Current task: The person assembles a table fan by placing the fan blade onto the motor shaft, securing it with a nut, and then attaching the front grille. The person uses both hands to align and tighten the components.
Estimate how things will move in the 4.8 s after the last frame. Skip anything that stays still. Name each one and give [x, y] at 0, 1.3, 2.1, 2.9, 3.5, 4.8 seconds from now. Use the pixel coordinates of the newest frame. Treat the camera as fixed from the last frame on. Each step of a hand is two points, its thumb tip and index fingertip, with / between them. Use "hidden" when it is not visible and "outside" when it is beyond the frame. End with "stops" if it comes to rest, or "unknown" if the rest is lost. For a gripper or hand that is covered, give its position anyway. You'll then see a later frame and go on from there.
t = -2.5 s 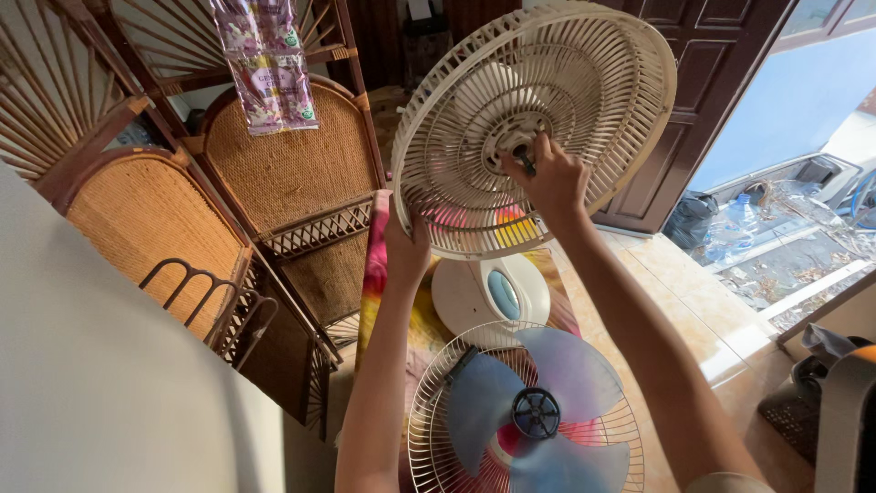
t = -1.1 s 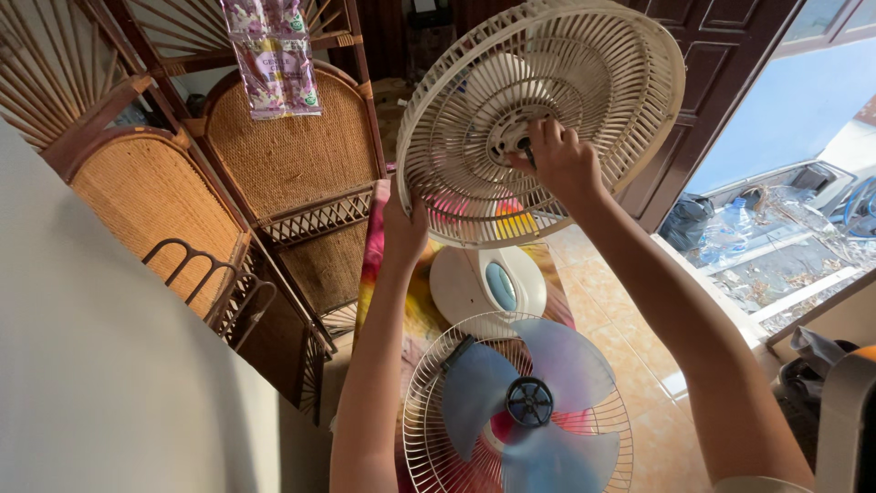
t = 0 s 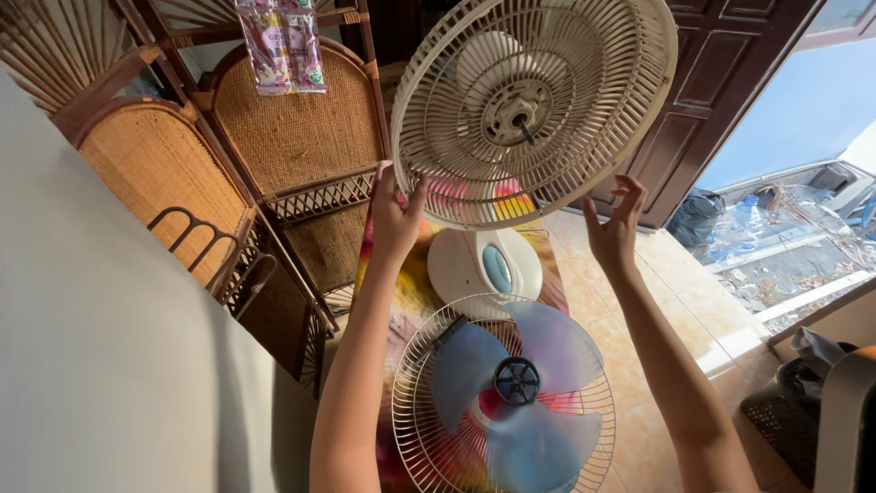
blue three-blade fan propeller: [516, 381] [517, 381] [522, 368] [517, 273] [560, 172] [537, 151]
left hand: [425, 182]/[415, 167] [514, 409]/[497, 347] [517, 403]/[507, 347] [520, 277]/[525, 256] [434, 227]/[413, 209] [429, 191]/[421, 175]
right hand: [584, 200]/[616, 176] [593, 354]/[592, 327] [643, 344]/[617, 319] [513, 305]/[544, 248] [539, 198]/[594, 145] [521, 178]/[559, 125]

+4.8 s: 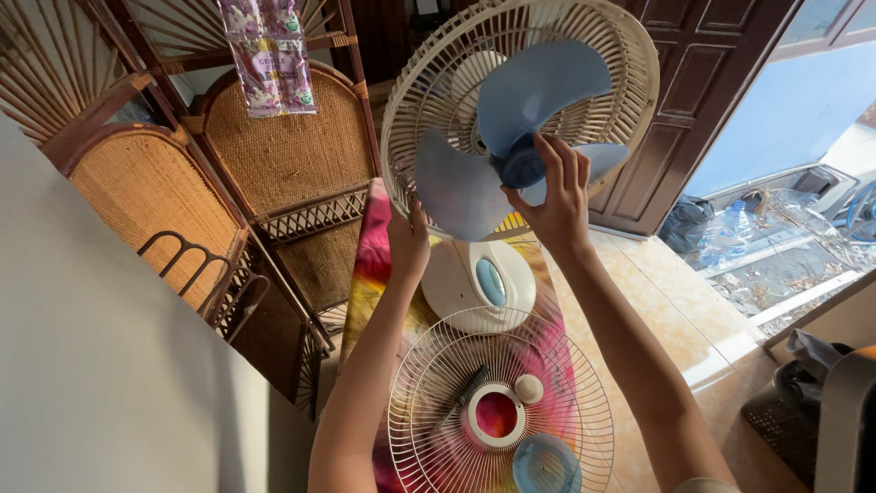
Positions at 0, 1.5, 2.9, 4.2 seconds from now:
left hand: [417, 205]/[408, 190] [426, 218]/[412, 199] [425, 223]/[413, 204] [427, 223]/[428, 215]
right hand: [506, 189]/[538, 136] [498, 192]/[534, 136] [494, 162]/[547, 135] [526, 142]/[523, 180]

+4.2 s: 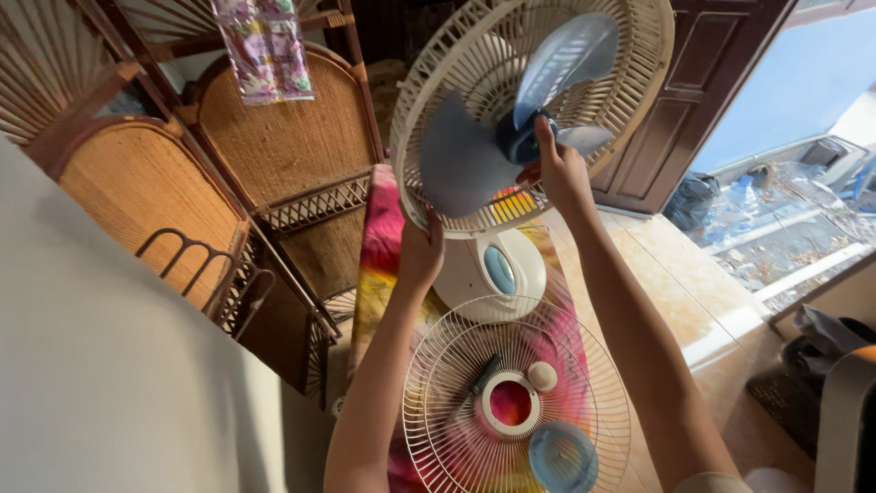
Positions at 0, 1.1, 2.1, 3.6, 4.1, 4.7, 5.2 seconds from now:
left hand: [434, 211]/[434, 203] [427, 219]/[428, 226] [426, 224]/[427, 223] [426, 220]/[428, 227] [428, 222]/[431, 223] [427, 221]/[431, 230] [426, 222]/[428, 231]
right hand: [536, 123]/[532, 162] [512, 167]/[560, 109] [504, 175]/[518, 115] [527, 129]/[535, 184] [502, 168]/[534, 106] [513, 153]/[558, 138] [508, 169]/[534, 114]

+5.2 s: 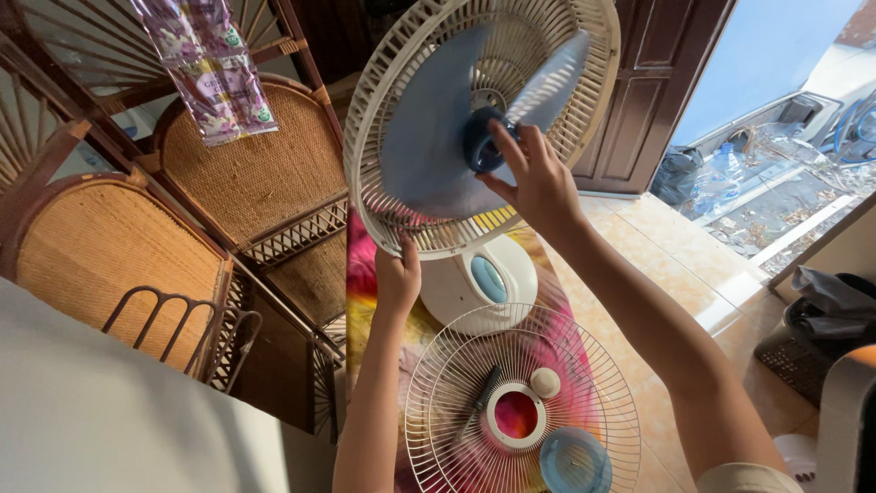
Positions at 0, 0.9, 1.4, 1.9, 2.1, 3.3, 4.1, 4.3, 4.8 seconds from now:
left hand: [407, 238]/[411, 247] [410, 239]/[412, 235] [411, 241]/[407, 236] [412, 240]/[408, 229] [412, 241]/[404, 229] [414, 240]/[407, 231] [413, 240]/[397, 221] [413, 241]/[404, 227] [413, 242]/[390, 220]
right hand: [480, 178]/[497, 121] [469, 180]/[517, 122] [482, 153]/[530, 159] [474, 178]/[513, 120] [476, 168]/[521, 139] [478, 147]/[526, 134] [484, 141]/[523, 139] [488, 150]/[526, 139] [476, 169]/[513, 123]

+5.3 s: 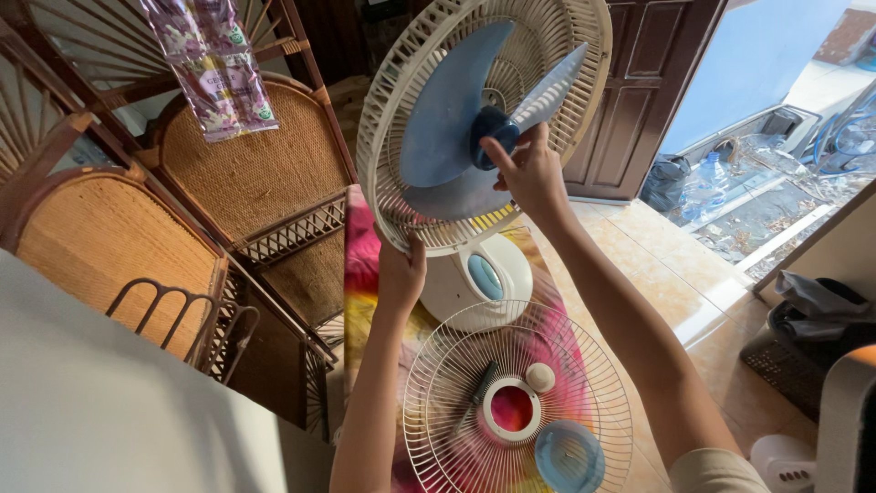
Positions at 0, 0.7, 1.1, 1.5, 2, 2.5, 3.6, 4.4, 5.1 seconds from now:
small white blade cap nut: [539, 377] [539, 377] [543, 379] [515, 349] [477, 348] hidden [514, 149] stops
left hand: [417, 233]/[396, 217] [521, 365]/[512, 359] [540, 390]/[539, 366] [528, 357]/[508, 330] [500, 357]/[481, 321] [523, 257]/[516, 225] [490, 141]/[490, 101] [491, 146]/[491, 103] [493, 152]/[492, 103]
right hand: [489, 143]/[519, 137] [568, 357]/[572, 354] [571, 371]/[565, 361] [588, 359]/[586, 342] [580, 331]/[573, 317] [519, 265]/[522, 233] [508, 167]/[513, 131] [510, 165]/[520, 140] [509, 171]/[513, 148]

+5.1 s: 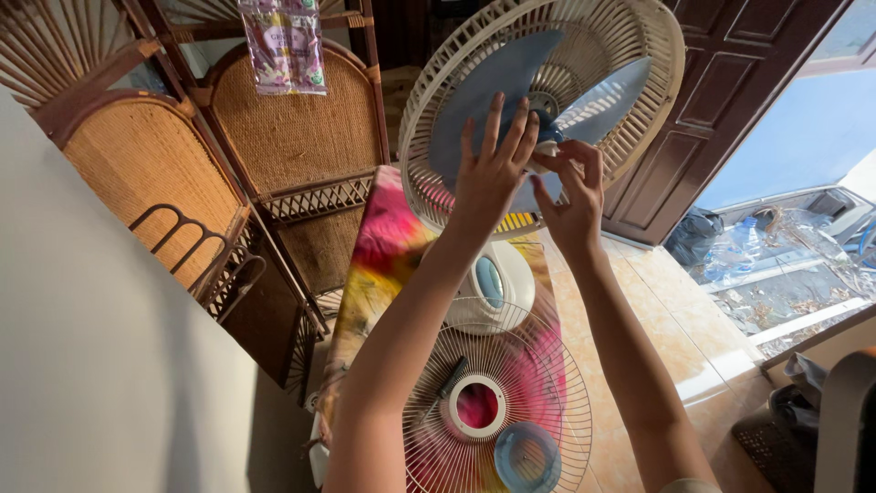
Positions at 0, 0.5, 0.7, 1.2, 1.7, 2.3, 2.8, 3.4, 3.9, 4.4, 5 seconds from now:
right hand: [534, 181]/[542, 159] [534, 181]/[554, 157] [536, 170]/[560, 151] [535, 169]/[555, 152] [535, 169]/[555, 153] [537, 173]/[546, 154] [536, 170]/[545, 152] [538, 180]/[544, 159] [537, 180]/[547, 161] [539, 180]/[550, 159] [536, 171]/[566, 146]

